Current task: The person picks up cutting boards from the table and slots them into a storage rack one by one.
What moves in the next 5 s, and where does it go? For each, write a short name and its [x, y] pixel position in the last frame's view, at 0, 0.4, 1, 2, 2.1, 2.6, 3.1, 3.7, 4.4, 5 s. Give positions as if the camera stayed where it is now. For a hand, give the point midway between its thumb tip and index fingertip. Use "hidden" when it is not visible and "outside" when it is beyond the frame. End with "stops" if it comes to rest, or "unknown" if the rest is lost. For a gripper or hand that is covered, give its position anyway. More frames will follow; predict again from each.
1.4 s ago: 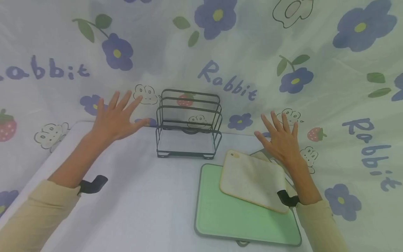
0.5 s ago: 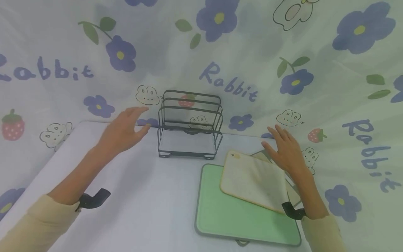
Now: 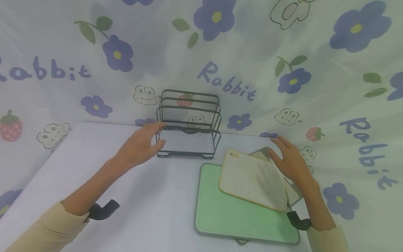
left hand: [157, 133] [173, 145] [195, 158] [214, 164] [214, 164] [217, 163] [220, 164] [222, 167] [222, 163] [221, 164]
right hand: [266, 146] [271, 157] [276, 170] [281, 183] [281, 183] [282, 183] [279, 183] [278, 184] [282, 183] [283, 185]

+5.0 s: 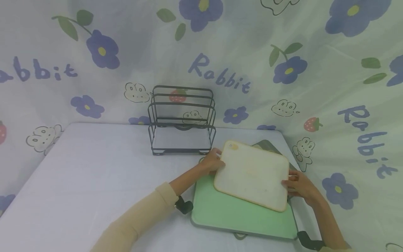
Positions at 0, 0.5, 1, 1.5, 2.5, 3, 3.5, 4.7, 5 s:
white cutting board with yellow rim: [253, 175] [251, 174] [250, 168] [246, 158] [227, 138] [215, 126] [205, 107] [193, 64] [191, 59]
left hand: [217, 160] [213, 159] [211, 153] [203, 145] [178, 129] [164, 119] [150, 101] [136, 57] [136, 53]
right hand: [280, 179] [279, 178] [280, 172] [278, 161] [261, 140] [249, 129] [240, 109] [231, 65] [228, 60]

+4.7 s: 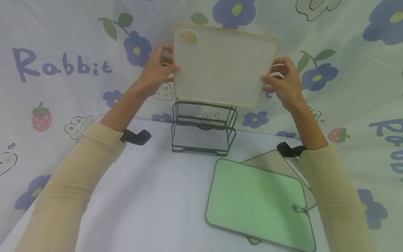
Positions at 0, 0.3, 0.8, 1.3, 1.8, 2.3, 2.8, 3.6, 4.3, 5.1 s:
white cutting board with yellow rim: [222, 67] [221, 62] [218, 63] [214, 68] [211, 77] [208, 84] [207, 90] [206, 98] [206, 102] [206, 103]
left hand: [170, 58] [169, 54] [169, 54] [168, 60] [166, 69] [164, 77] [165, 83] [166, 91] [166, 95] [167, 97]
right hand: [260, 70] [257, 64] [250, 65] [245, 70] [240, 79] [236, 85] [234, 91] [232, 99] [230, 102] [230, 105]

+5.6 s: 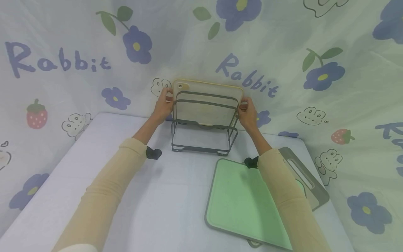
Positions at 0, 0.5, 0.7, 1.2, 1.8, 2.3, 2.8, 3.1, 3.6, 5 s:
left hand: [167, 95] [167, 95] [168, 95] [166, 95] [157, 100] [150, 114] [156, 132] [164, 142] [179, 158] [207, 180]
right hand: [233, 104] [233, 104] [233, 105] [233, 105] [236, 108] [239, 117] [244, 133] [248, 141] [260, 157] [304, 206]

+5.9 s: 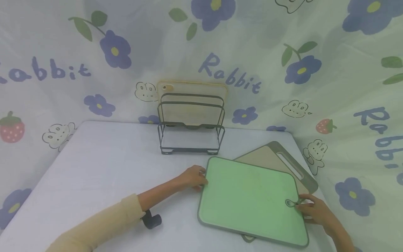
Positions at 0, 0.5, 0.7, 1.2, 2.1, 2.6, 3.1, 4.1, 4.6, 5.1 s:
green cutting board: [252, 200] [252, 204] [252, 204] [253, 203] [250, 194] [247, 184] [237, 172] [218, 132] [214, 110] [208, 89]
left hand: [199, 179] [199, 182] [199, 183] [201, 182] [194, 174] [186, 165] [172, 155] [146, 126] [138, 105] [132, 83]
right hand: [294, 203] [292, 205] [292, 205] [294, 206] [298, 195] [297, 186] [288, 173] [270, 137] [268, 114] [265, 97]

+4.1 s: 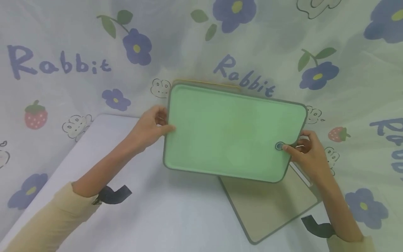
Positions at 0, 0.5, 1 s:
green cutting board: [232, 132] [229, 111] [225, 89]
left hand: [163, 122] [158, 101] [153, 80]
right hand: [283, 140] [283, 118] [280, 100]

